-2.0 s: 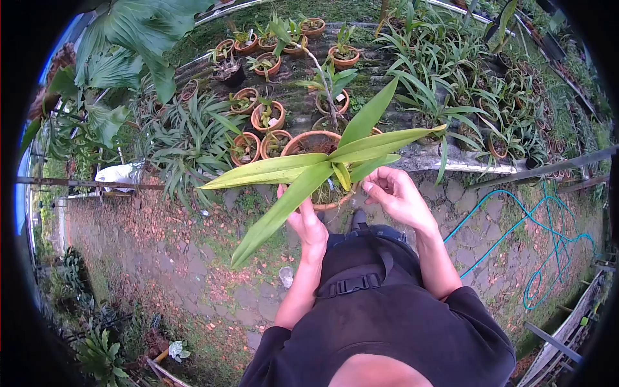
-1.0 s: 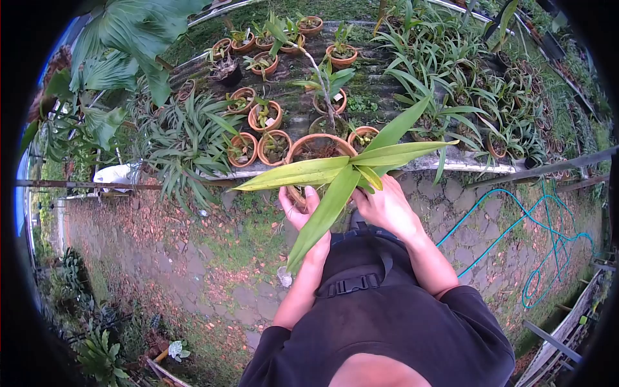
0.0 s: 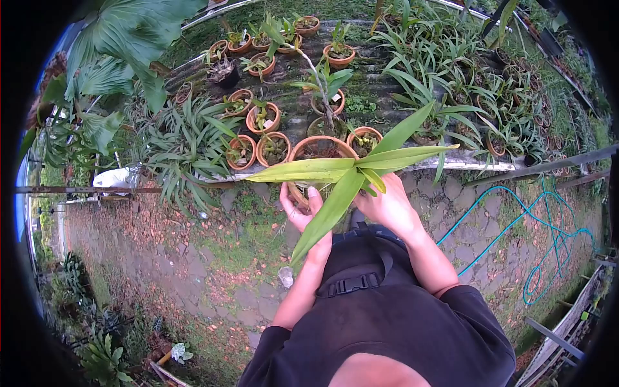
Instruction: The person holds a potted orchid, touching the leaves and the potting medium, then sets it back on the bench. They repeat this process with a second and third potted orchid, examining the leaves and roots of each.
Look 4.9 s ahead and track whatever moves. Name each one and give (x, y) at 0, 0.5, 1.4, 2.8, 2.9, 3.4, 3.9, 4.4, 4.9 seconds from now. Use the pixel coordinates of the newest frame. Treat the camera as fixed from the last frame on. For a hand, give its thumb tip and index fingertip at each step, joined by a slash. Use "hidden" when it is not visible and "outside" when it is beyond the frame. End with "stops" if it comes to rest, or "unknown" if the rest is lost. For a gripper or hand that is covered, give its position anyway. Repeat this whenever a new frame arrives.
left hand: (311, 189)/(290, 179) (304, 190)/(286, 180) (307, 189)/(285, 178) (309, 190)/(289, 180) (310, 191)/(290, 181) (307, 195)/(290, 186) (306, 197)/(286, 187) (309, 199)/(288, 188) (302, 200)/(283, 192)
right hand: (353, 189)/(351, 175) (356, 192)/(356, 179) (356, 189)/(357, 179) (357, 206)/(359, 196) (351, 206)/(352, 196) (346, 207)/(348, 202) (359, 203)/(361, 199) (344, 210)/(347, 203) (382, 214)/(382, 199)

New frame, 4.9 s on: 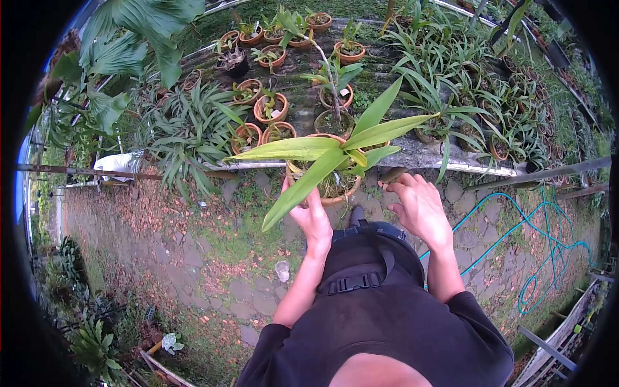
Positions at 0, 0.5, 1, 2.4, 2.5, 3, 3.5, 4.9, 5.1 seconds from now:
terracotta pot with long-leaved green orchid: (324, 169) (327, 170) (330, 170) (320, 165) (321, 164) (324, 175) (325, 183) (338, 178) (337, 179)
left hand: (309, 184)/(290, 176) (319, 183)/(295, 171) (322, 181)/(291, 171) (303, 182)/(289, 172) (298, 184)/(287, 170) (292, 189)/(289, 163) (305, 193)/(294, 167) (319, 187)/(308, 161) (320, 188)/(309, 162)
right hand: (388, 201)/(389, 187) (344, 195)/(346, 183) (349, 189)/(348, 182) (390, 198)/(396, 190) (397, 192)/(402, 190) (364, 169)/(365, 156) (324, 175)/(321, 164) (343, 161)/(343, 152) (345, 156)/(348, 150)

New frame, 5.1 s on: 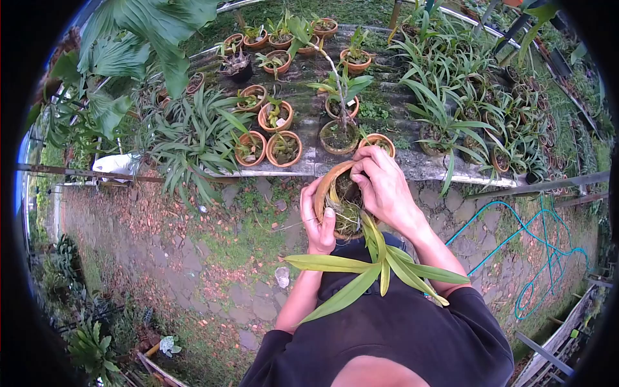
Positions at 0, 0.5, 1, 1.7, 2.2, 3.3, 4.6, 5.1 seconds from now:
terracotta pot with long-leaved green orchid: (349, 199) (347, 200) (350, 205) (351, 204) (354, 206) (344, 200) (326, 196) (305, 168)
left hand: (333, 209)/(321, 180) (327, 209)/(316, 181) (332, 216)/(319, 184) (330, 214)/(320, 184) (338, 216)/(325, 184) (312, 207)/(310, 181) (295, 193)/(304, 183) (268, 164)/(285, 160)
right hand: (358, 178)/(361, 172) (377, 197)/(381, 188) (356, 189)/(357, 182) (382, 196)/(386, 186) (358, 192)/(361, 183) (401, 190)/(408, 187) (350, 187)/(352, 163) (331, 160)/(332, 156)

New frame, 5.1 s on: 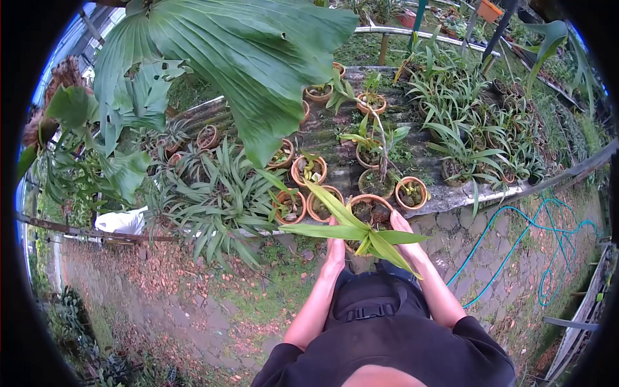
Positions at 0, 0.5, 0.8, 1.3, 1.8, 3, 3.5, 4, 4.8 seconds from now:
terracotta pot with long-leaved green orchid: (369, 223) (358, 213) (348, 191) (343, 182) (330, 138) (326, 145) hidden hidden hidden
left hand: (336, 226)/(348, 219) (335, 214)/(342, 215) (321, 199)/(333, 205) (322, 198)/(328, 201) (307, 152)/(318, 152) (317, 155)/(322, 154) (323, 159)/(325, 159) (326, 159)/(329, 160) (292, 155)/(293, 161)
right hand: (394, 213)/(388, 208) (384, 209)/(383, 206) (370, 189)/(366, 190) (363, 189)/(361, 181) (368, 175)/(364, 162) (377, 183)/(372, 183) (375, 186)/(370, 185) (376, 190)/(370, 191) (367, 187)/(362, 187)

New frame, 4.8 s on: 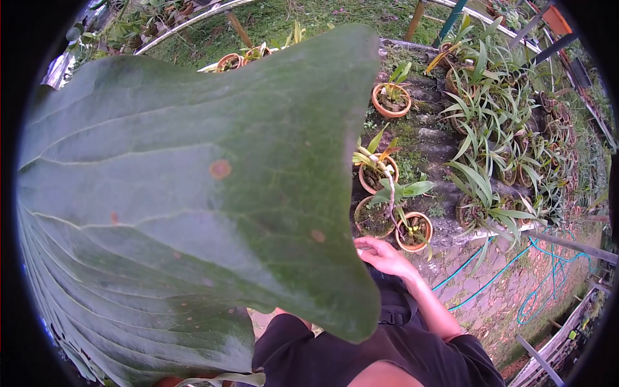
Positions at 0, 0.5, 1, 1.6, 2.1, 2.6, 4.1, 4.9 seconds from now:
terracotta pot with two-leaved yellowish orchid: hidden hidden hidden (306, 229) (314, 258) (304, 274) (305, 264) (291, 269)
left hand: (277, 177)/(278, 183) (253, 168)/(254, 166) (258, 165)/(254, 161) (282, 239)/(278, 230) (292, 274)/(282, 267) (279, 295)/(270, 276) (280, 271)/(281, 242) (286, 281)/(259, 249)
right hand: (356, 254)/(353, 243) (353, 256)/(351, 245) (347, 250)/(347, 241) (324, 239)/(338, 204) (354, 256)/(343, 239) (344, 271)/(338, 245) (362, 274)/(360, 253) (303, 284)/(308, 276)

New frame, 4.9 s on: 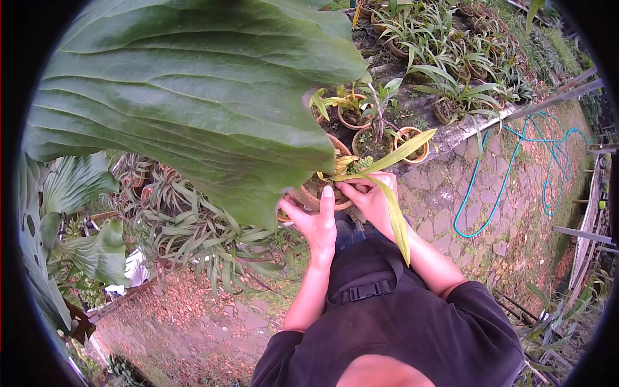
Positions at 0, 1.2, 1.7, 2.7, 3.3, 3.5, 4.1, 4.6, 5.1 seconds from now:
left hand: (324, 189)/(284, 179) (330, 194)/(289, 183) (328, 195)/(286, 184) (332, 193)/(286, 183) (328, 191)/(292, 179) (328, 191)/(292, 177) (322, 188)/(290, 173) (319, 188)/(298, 180) (326, 204)/(293, 186)
right hand: (342, 184)/(343, 177) (351, 189)/(350, 178) (354, 192)/(356, 183) (352, 190)/(350, 180) (355, 192)/(353, 180) (355, 190)/(353, 183) (354, 188)/(354, 177) (397, 183)/(404, 180) (366, 197)/(365, 187)

